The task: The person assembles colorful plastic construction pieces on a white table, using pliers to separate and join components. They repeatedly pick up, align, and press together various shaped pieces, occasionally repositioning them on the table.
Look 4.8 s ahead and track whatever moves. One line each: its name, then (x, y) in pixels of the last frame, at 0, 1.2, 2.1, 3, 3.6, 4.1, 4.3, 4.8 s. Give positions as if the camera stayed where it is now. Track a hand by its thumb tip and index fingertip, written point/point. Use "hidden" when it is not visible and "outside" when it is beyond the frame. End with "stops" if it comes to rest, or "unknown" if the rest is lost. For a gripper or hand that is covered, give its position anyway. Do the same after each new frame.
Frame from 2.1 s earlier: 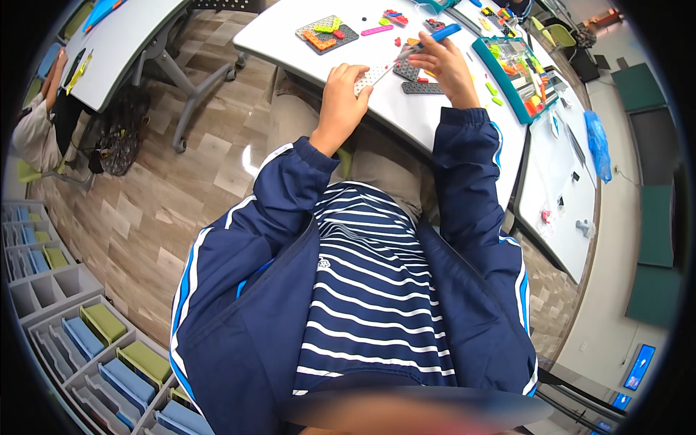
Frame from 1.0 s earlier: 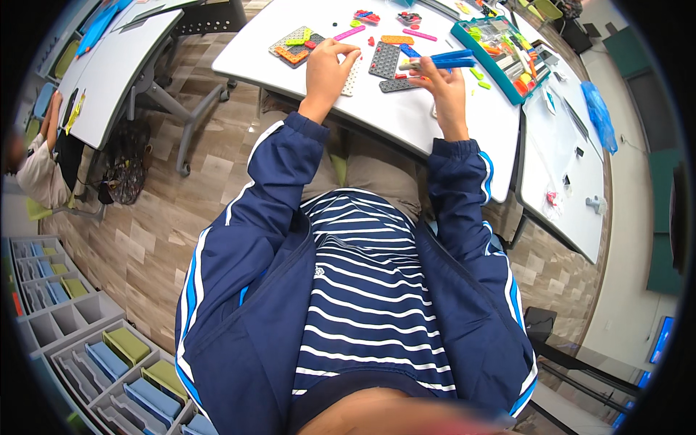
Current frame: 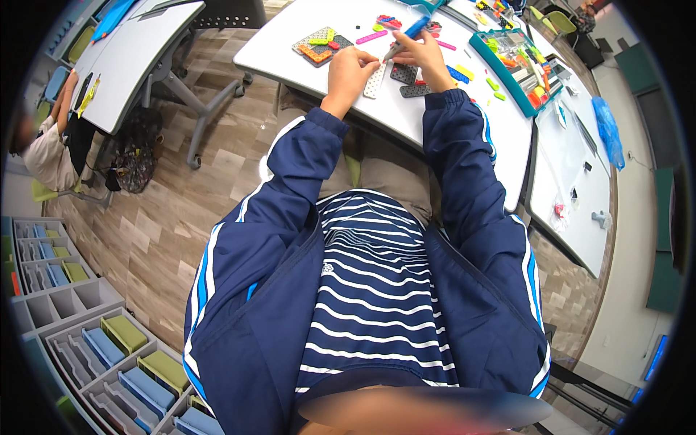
blue-handled pliers: (407, 37) (431, 36) (415, 39) (420, 34) (425, 30) (403, 29) (414, 27) (420, 33)
left hand: (379, 66)/(373, 59) (350, 43)/(358, 44) (402, 80)/(391, 60) (392, 64)/(385, 68) (363, 55)/(370, 65) (397, 78)/(393, 69) stops
right hand: (395, 31)/(404, 35) (408, 39)/(424, 40) (392, 48)/(411, 45) (404, 35)/(410, 37) (400, 36)/(420, 32) (383, 43)/(407, 33) (393, 32)/(410, 31) (406, 26)/(408, 36)

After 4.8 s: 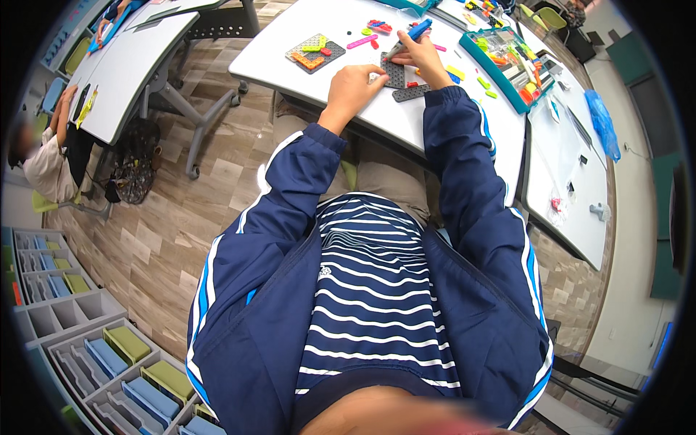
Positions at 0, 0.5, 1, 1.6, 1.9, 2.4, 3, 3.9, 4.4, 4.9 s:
blue-handled pliers: (410, 36) (397, 34) (402, 39) (448, 43) (439, 45) (440, 46) (445, 52) (446, 54) (473, 57) (457, 75)
narrow dark gray perforated plate: (410, 94) (410, 94) (410, 94) (410, 94) (410, 94) (410, 94) (410, 94) (410, 94) (410, 94) (425, 101)
left hand: (389, 76)/(380, 71) (380, 67)/(374, 72) (381, 67)/(375, 71) (366, 57)/(365, 69) (364, 57)/(363, 70) (394, 63)/(392, 62) (417, 76)/(415, 64) (420, 73)/(411, 62) (400, 43)/(400, 54) (425, 90)/(418, 84)
right hand: (396, 30)/(399, 40) (384, 38)/(390, 39) (386, 43)/(390, 44) (430, 44)/(444, 44) (418, 53)/(435, 50) (422, 47)/(437, 50) (431, 48)/(438, 53) (436, 47)/(439, 52) (458, 58)/(459, 58) (433, 85)/(449, 79)

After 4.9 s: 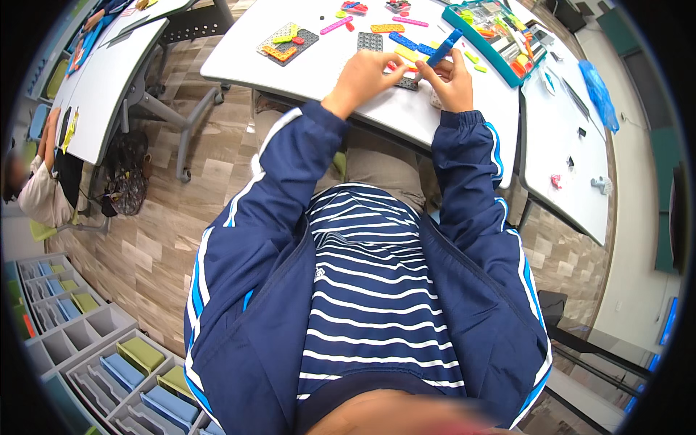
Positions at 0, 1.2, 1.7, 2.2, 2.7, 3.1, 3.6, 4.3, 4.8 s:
blue-handled pliers: (442, 51) (441, 57) (450, 61) (439, 54) (484, 52) (451, 47) (465, 49) (448, 45) (443, 42)
left hand: (407, 70)/(400, 63) (411, 88)/(404, 76) (413, 87)/(404, 76) (412, 81)/(401, 74) (392, 62)/(391, 71) (393, 62)/(386, 76) (418, 63)/(413, 63) (422, 71)/(418, 70) (421, 75)/(418, 70)
right hand: (416, 64)/(434, 55) (417, 66)/(435, 58) (443, 54)/(444, 58) (427, 55)/(429, 46) (464, 43)/(471, 46) (428, 52)/(448, 48) (438, 50)/(455, 49) (424, 53)/(443, 51) (424, 54)/(439, 48)

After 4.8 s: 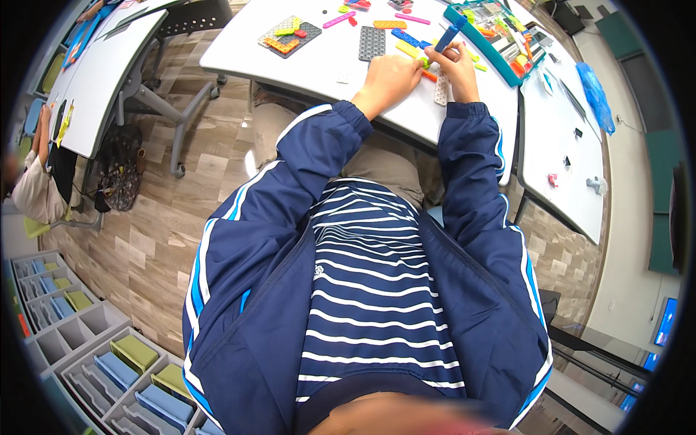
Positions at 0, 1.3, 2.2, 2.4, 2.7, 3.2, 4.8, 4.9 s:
blue-handled pliers: (445, 40) (474, 49) (442, 41) (447, 39) (450, 40) (453, 39) (440, 40) (440, 40)
small lime green plate: (424, 62) (422, 62) (423, 62) (422, 62) (423, 63) (423, 63) (418, 80) (418, 80)
left hand: (422, 71)/(419, 66) (421, 71)/(416, 67) (421, 71)/(417, 66) (421, 71)/(416, 67) (421, 70)/(416, 67) (420, 71)/(417, 66) (409, 53)/(403, 63) (407, 52)/(402, 61)
right hand: (426, 51)/(440, 46) (479, 24)/(472, 42) (420, 30)/(438, 35) (425, 27)/(441, 36) (428, 26)/(443, 34) (443, 19)/(447, 36) (418, 29)/(436, 32) (419, 29)/(436, 32)

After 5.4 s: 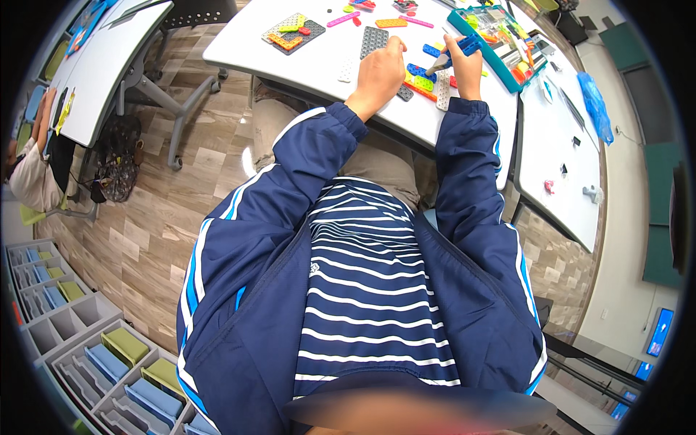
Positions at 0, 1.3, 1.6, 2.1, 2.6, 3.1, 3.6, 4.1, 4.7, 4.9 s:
blue-handled pliers: (459, 50) (441, 42) (443, 44) (480, 53) (473, 63) (514, 134) (523, 102) (515, 101) hidden hidden
left hand: (402, 49)/(402, 48) (415, 66)/(410, 63) (415, 67)/(414, 64) (418, 55)/(414, 54) (433, 73)/(424, 67) (381, 31)/(384, 50) (377, 45)/(382, 56) (358, 15)/(353, 17) (353, 15)/(336, 28) (323, 14)/(310, 29)
right hand: (444, 35)/(448, 43) (420, 29)/(429, 39) (441, 23)/(436, 35) (491, 36)/(481, 41) (488, 42)/(473, 46) (526, 119)/(521, 118) (516, 93)/(525, 94) (502, 107)/(530, 107) (465, 56)/(466, 52) (462, 56)/(461, 54)

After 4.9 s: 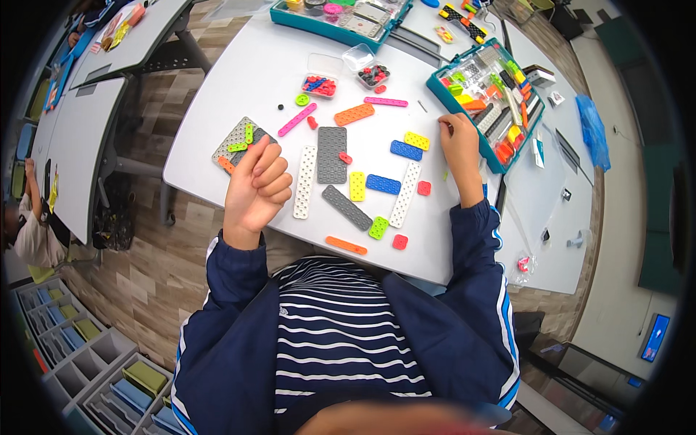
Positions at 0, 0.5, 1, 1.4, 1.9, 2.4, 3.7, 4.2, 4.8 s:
thin orange strip: (346, 246) (346, 246) (346, 246) (346, 246) (346, 246) (346, 246) (346, 246) (352, 218) (365, 175)
small red oval piece: (345, 158) (345, 158) (345, 158) (345, 158) (345, 158) (345, 158) (345, 158) (347, 158) (396, 148)
left hand: (266, 136)/(254, 171) (295, 123)/(287, 160) (303, 136)/(282, 179) (294, 128)/(282, 165) (425, 41)/(402, 51) (430, 17)/(430, 20) (325, 242)/(332, 213) (338, 219)/(335, 208) (317, 132)/(314, 117)
right hand: (443, 124)/(442, 121) (432, 105)/(433, 98) (390, 84)/(393, 80) (388, 112)/(388, 106) (384, 99)/(384, 97) (378, 97)/(379, 97) (400, 122)/(398, 111) (345, 162)/(345, 149) (393, 151)/(396, 141)

